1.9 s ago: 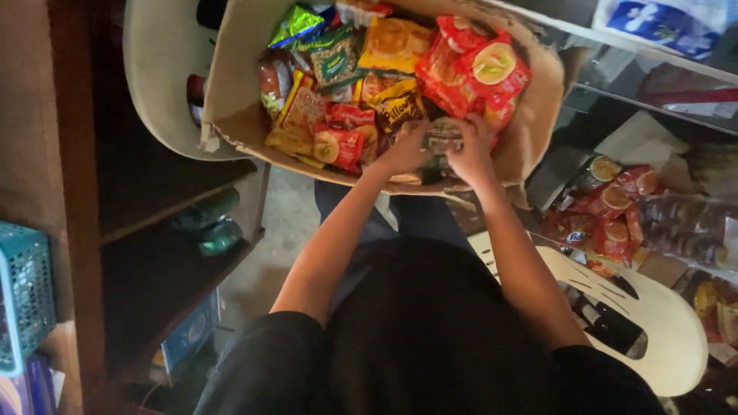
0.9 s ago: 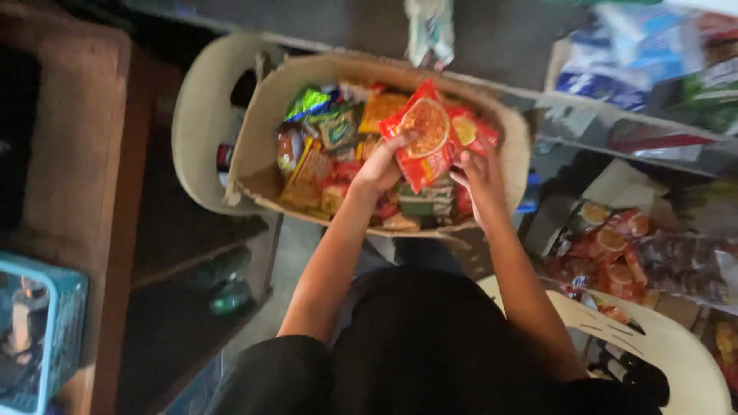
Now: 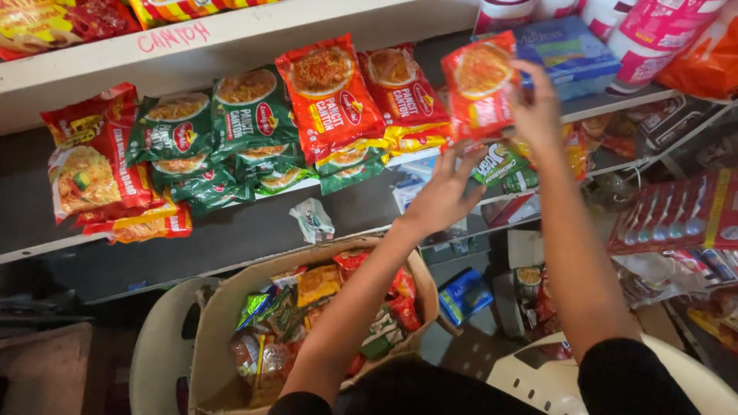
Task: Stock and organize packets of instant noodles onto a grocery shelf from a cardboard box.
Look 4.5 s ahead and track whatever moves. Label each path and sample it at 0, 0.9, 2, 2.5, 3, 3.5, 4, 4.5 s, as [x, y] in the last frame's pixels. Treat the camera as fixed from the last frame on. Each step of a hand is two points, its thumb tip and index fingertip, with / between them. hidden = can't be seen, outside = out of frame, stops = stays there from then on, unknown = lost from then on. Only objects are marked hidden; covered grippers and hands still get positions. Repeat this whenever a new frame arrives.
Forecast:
red pancit canton noodle packet: [481, 86] [433, 138] stops
stack of red Xtra Big noodle packets: [101, 167] [101, 167] [121, 151] [105, 128] [149, 120] [105, 111] [130, 140] [131, 130]
left hand: [483, 190]/[484, 147] [253, 268]/[218, 238] [153, 208]/[57, 162] [124, 191]/[57, 142] [76, 125]/[84, 129] [88, 143]/[35, 97] [107, 168]/[69, 118] [133, 153]/[49, 125]
right hand: [510, 89]/[513, 67] [303, 200]/[285, 174] [168, 183]/[71, 153] [159, 180]/[77, 123] [162, 91]/[172, 93] [134, 116]/[134, 92] [137, 167]/[134, 114] [144, 175]/[147, 105]

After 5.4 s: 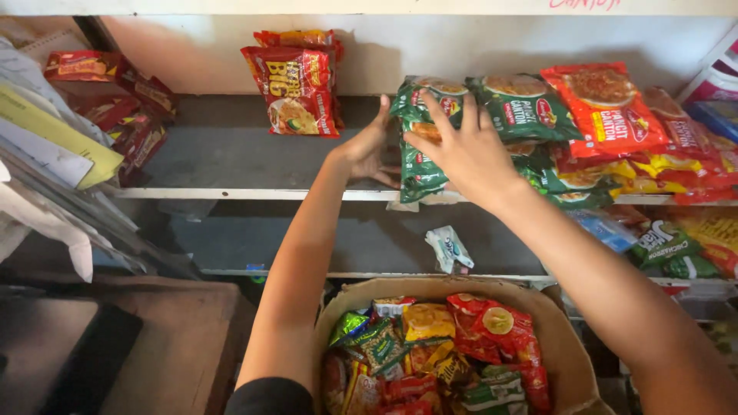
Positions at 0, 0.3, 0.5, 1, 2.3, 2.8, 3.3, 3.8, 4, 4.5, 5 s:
stack of green pancit canton packets: [432, 133] [430, 116] [410, 109] [355, 135] [365, 98] [368, 103] [372, 102] [369, 103] [371, 105] [373, 107] [368, 99]
left hand: [384, 97]/[407, 122] [383, 85]/[413, 112] [361, 97]/[397, 104] [350, 138]/[323, 83] [370, 141]/[345, 78] [370, 145]/[341, 89] [374, 150]/[344, 98] [373, 148]/[352, 90] [372, 148]/[354, 89] [375, 148]/[354, 89] [381, 141]/[360, 87]
right hand: [455, 188]/[405, 131] [448, 174]/[403, 144] [433, 159]/[392, 147] [367, 202]/[367, 192] [399, 73]/[386, 79] [403, 67]/[386, 73] [396, 52]/[397, 58] [391, 64]/[386, 42] [393, 75]/[390, 57] [406, 67]/[399, 68] [392, 69]/[392, 73]

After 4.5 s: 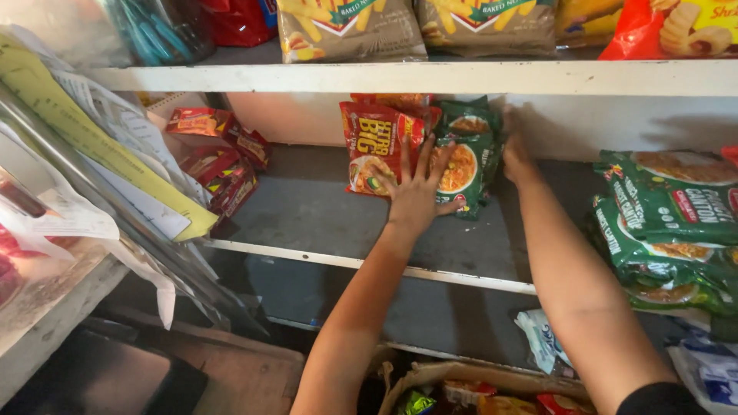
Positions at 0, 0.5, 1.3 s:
left hand: [465, 206]/[451, 145] [474, 200]/[460, 144] [581, 199]/[575, 197]
right hand: [504, 118]/[495, 117] [495, 124]/[490, 124] [668, 199]/[665, 167]

